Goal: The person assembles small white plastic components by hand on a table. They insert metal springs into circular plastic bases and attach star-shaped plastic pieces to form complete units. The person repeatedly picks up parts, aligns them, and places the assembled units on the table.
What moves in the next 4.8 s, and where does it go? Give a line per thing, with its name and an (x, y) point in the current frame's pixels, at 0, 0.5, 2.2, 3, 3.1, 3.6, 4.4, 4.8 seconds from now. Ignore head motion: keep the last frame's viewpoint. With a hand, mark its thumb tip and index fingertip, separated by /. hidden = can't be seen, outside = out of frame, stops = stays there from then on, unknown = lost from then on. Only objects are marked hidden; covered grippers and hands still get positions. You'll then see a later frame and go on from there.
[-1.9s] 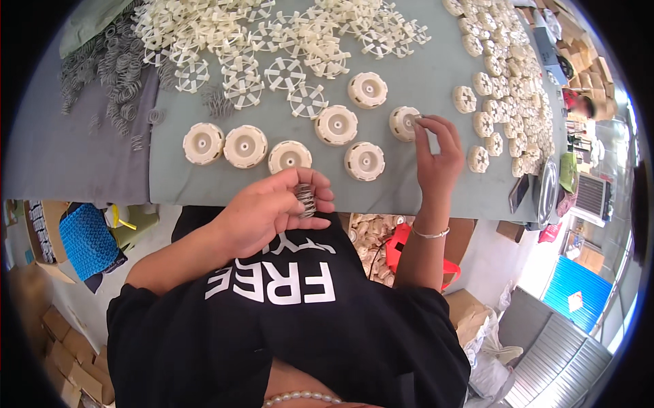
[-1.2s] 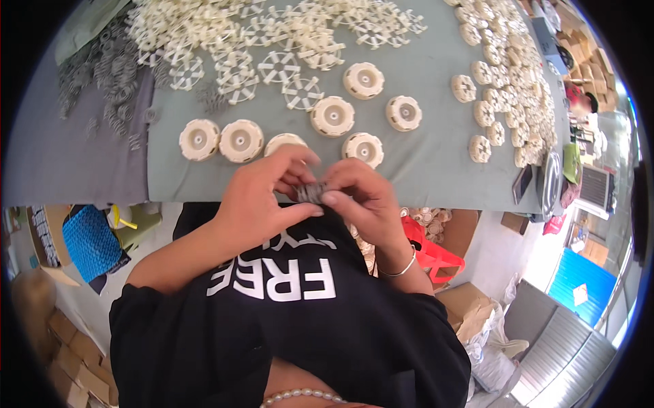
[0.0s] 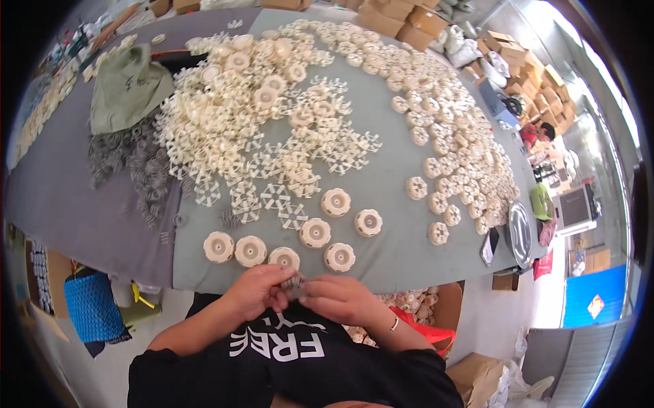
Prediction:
bunch of metal springs: (293, 287) (297, 277) (299, 274) (295, 269) (299, 268) (306, 295) (307, 289) (306, 288)
metal coil spring: hidden (352, 206) (336, 203) stops
metal coil spring: hidden hidden hidden hidden hidden (367, 251) (335, 256) (335, 256)
left hand: (287, 274)/(297, 279) (291, 282)/(298, 270) (289, 263)/(296, 260) (288, 264)/(298, 267) (289, 265)/(302, 266) (308, 289)/(322, 289) (302, 295)/(309, 284) (302, 294)/(308, 283)
right hand: (310, 304)/(307, 297) (354, 212)/(358, 205) (314, 288)/(314, 274) (319, 240)/(320, 224) (324, 237)/(325, 218) (364, 257)/(366, 242) (317, 246)/(322, 234) (325, 226)/(324, 220)

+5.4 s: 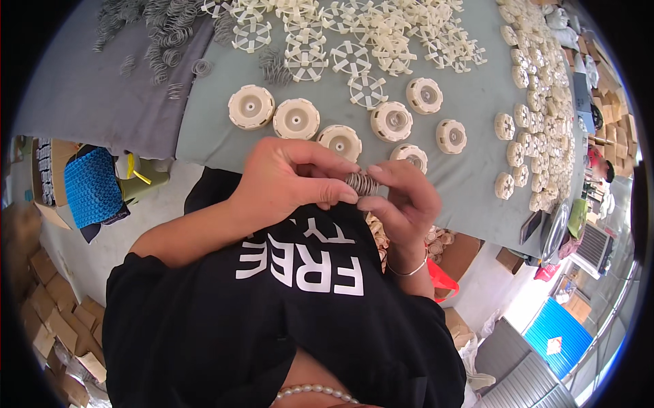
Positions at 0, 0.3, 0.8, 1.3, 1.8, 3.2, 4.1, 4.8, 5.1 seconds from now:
round white plastic base: (296, 119) (296, 119) (296, 119) (296, 119) (296, 119) (286, 125) (455, 97) hidden hidden
round white plastic base: (338, 144) (338, 144) (338, 144) (338, 144) (338, 144) (338, 144) (338, 144) (314, 146) (313, 145)
bunch of metal springs: (362, 185) (347, 205) (319, 174) hidden hidden hidden hidden hidden hidden
metal coil spring: (174, 91) (174, 91) (174, 91) (174, 91) (185, 92) (227, 83) stops
white star-shaped plastic piece: (350, 58) (350, 58) (350, 58) (350, 58) (350, 58) (298, 130) (455, 95) hidden hidden
white star-shaped plastic piece: hidden hidden hidden hidden hidden hidden hidden (385, 84) (344, 133)
left hand: (344, 196)/(349, 173) (336, 200)/(344, 193) (305, 175)/(317, 165) (196, 96)/(183, 71) (197, 106)/(178, 82) (294, 152)/(280, 101) (293, 152)/(286, 105) (309, 178)/(322, 122) (311, 173)/(320, 124)
right hand: (355, 203)/(371, 172) (362, 167)/(385, 147) (323, 187)/(319, 160) (299, 117)/(302, 100) (196, 99)/(182, 80) (311, 151)/(313, 109) (440, 104)/(469, 77) (392, 109)/(397, 61) (353, 158)/(355, 103)

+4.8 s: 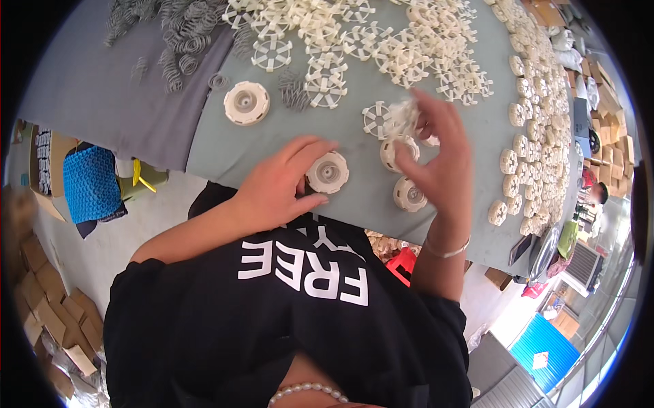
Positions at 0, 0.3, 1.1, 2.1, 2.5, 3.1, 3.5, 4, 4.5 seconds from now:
round white plastic base: (398, 153) (398, 153) (398, 153) (398, 153) (384, 168) (381, 164) (382, 168) hidden hidden
metal coil spring: (404, 153) (404, 153) (404, 153) (404, 153) (382, 165) hidden hidden hidden hidden
white star-shaped plastic piece: (401, 118) (358, 164) (328, 172) hidden hidden hidden hidden hidden hidden
white star-shaped plastic piece: (378, 119) (378, 119) (378, 119) (484, 138) (468, 205) (394, 174) (381, 168) hidden hidden
left hand: (319, 201)/(336, 148) (322, 197)/(335, 151) (310, 176)/(322, 145) (370, 180)/(386, 149) (368, 186)/(388, 153) (371, 178)/(379, 145) (366, 174)/(380, 144) (422, 147)/(441, 109) (417, 157)/(444, 126)
right hand: (404, 143)/(415, 97) (364, 188)/(372, 137) (333, 197)/(342, 157) (473, 146)/(482, 134) (458, 209)/(476, 196) (389, 195)/(401, 158) (378, 191)/(388, 158) (466, 116)/(477, 105) (468, 128)/(465, 123)

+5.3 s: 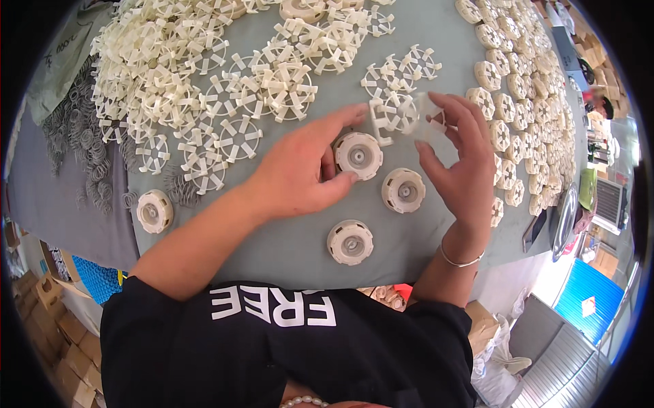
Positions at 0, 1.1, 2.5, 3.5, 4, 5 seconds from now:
round white plastic base: (350, 242) (350, 242) (350, 242) (350, 242) (350, 242) (329, 179)
round white plastic base: (404, 190) (404, 190) (339, 175) (358, 174) (482, 126) hidden
metal coil spring: (406, 190) (406, 190) (340, 175) hidden hidden hidden
metal coil spring: (352, 244) (352, 244) (352, 244) (352, 244) (352, 244) (330, 179)
white star-shaped plastic piece: (424, 116) (370, 174) hidden hidden hidden hidden
white star-shaped plastic piece: hidden (401, 109) (401, 149) (359, 174) (481, 126) hidden
white star-shaped plastic piece: hidden (369, 121) (369, 121) (369, 121) (369, 121) (400, 152)
left hand: (343, 178)/(362, 109) (345, 171)/(357, 117) (325, 207)/(339, 145) (332, 193)/(347, 150) (342, 251)/(368, 205) (318, 207)/(341, 151)
right hand: (430, 146)/(432, 100) (383, 193)/(376, 152) (406, 173)/(408, 128) (370, 197)/(372, 161) (473, 143)/(496, 122) (395, 160)/(390, 129)

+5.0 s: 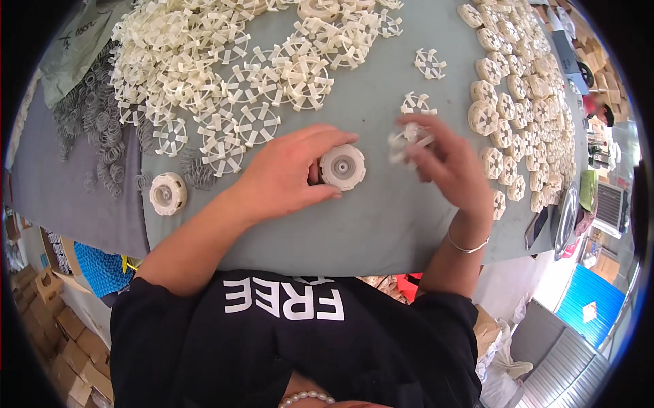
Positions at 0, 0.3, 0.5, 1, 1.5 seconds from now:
round white plastic base: (342, 167) (340, 163) (340, 161) (340, 162) (489, 122)
white star-shaped plastic piece: (409, 142) (386, 155) (388, 141) (338, 163) (490, 122)
left hand: (331, 194)/(355, 141) (324, 190)/(352, 133) (327, 190)/(349, 134) (326, 170)/(342, 134) (192, 192)/(168, 153)
right hand: (404, 151)/(399, 123) (389, 175)/(386, 126) (390, 170)/(391, 125) (347, 191)/(349, 148) (468, 122)/(498, 105)

